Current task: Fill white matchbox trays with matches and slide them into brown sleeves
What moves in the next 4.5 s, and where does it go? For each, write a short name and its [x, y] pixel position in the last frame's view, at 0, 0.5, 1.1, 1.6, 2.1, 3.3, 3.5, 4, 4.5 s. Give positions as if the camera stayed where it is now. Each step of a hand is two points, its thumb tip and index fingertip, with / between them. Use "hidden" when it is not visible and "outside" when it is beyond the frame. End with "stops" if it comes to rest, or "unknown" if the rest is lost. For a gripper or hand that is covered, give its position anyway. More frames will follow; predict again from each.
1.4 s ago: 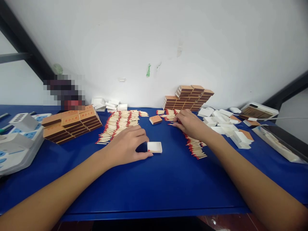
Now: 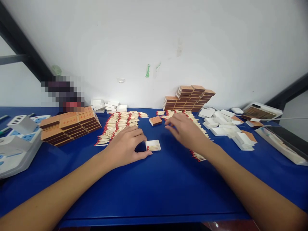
small bunch of red-tipped matches: hidden hidden [169, 122] [169, 123] [168, 124] [150, 144] [152, 145] [152, 145] hidden
right hand: [167, 127]/[165, 129] [172, 121]/[172, 123] [172, 121]/[172, 123] [170, 121]/[171, 123] [170, 123]/[170, 125] [153, 142]/[153, 145] [156, 141]/[157, 144] [165, 129]/[164, 132] [172, 121]/[169, 122]

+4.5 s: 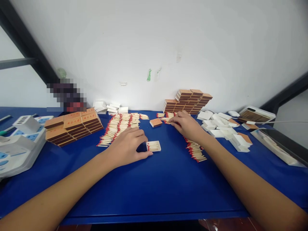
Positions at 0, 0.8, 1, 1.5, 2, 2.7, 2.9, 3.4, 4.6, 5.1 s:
small bunch of red-tipped matches: hidden [170, 127] [170, 127] [170, 127] [170, 127] [170, 128] [166, 132] [164, 138] stops
right hand: [172, 123]/[169, 123] [174, 125]/[174, 127] [174, 126]/[175, 127] [173, 126]/[174, 127] [172, 126]/[173, 128] [172, 126]/[174, 130] [169, 129]/[170, 132] [167, 136]/[168, 137] [166, 131]/[168, 133] [164, 131]/[166, 134]

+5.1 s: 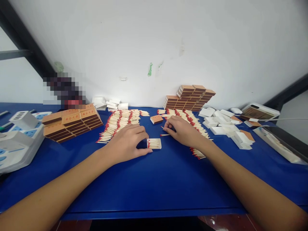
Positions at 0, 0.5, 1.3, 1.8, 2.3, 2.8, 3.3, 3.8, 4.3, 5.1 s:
small bunch of red-tipped matches: [165, 135] [165, 135] [159, 138] [155, 143] hidden hidden hidden hidden hidden hidden
right hand: [165, 128]/[167, 130] [164, 135]/[166, 136] [160, 136]/[163, 138] [157, 140]/[158, 142] [173, 121]/[171, 122] [171, 121]/[172, 125] [157, 140]/[157, 143] [159, 137]/[160, 140] [171, 121]/[169, 121] [155, 138]/[155, 143]

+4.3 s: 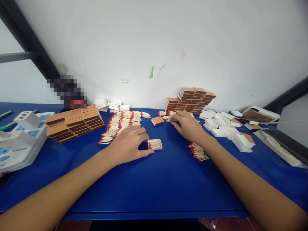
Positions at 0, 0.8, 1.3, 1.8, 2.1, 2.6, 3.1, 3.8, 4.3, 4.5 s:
right hand: [172, 122]/[170, 122] [157, 140]/[157, 145] [174, 120]/[171, 122] [172, 123]/[172, 125] [173, 123]/[174, 127] [173, 125]/[174, 127] [169, 126]/[171, 129] [169, 125]/[168, 126] [171, 122]/[170, 124] [172, 124]/[173, 126]

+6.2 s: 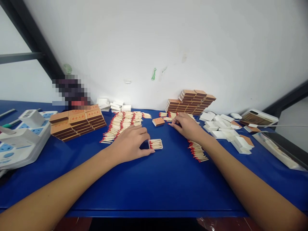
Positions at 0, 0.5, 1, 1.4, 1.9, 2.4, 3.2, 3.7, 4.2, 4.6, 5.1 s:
right hand: [172, 124]/[174, 126] [173, 124]/[174, 127] [157, 141]/[159, 145] [171, 125]/[172, 126] [171, 122]/[170, 122] [167, 125]/[169, 128] [158, 140]/[160, 144] [170, 121]/[169, 121] [169, 121]/[169, 123] [168, 122]/[170, 126] [172, 119]/[171, 123]

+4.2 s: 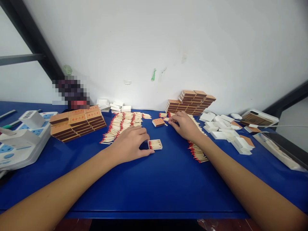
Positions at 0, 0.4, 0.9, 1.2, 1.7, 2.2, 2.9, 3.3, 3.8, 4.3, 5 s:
brown matchbox sleeve: [158, 122] [158, 122] [164, 123] [164, 123] [164, 123] [164, 123] [164, 123] [164, 123] [151, 109] stops
small bunch of red-tipped matches: [167, 123] [168, 124] [169, 121] [160, 153] [159, 159] [154, 156] [154, 145] hidden hidden hidden hidden
right hand: [169, 122]/[169, 124] [168, 123]/[170, 126] [171, 120]/[171, 123] [162, 134]/[163, 137] [161, 155]/[168, 158] [153, 156]/[158, 159] [157, 143]/[159, 146] [162, 126]/[163, 117] [152, 109]/[151, 107] [168, 115]/[168, 118] [172, 121]/[173, 123]

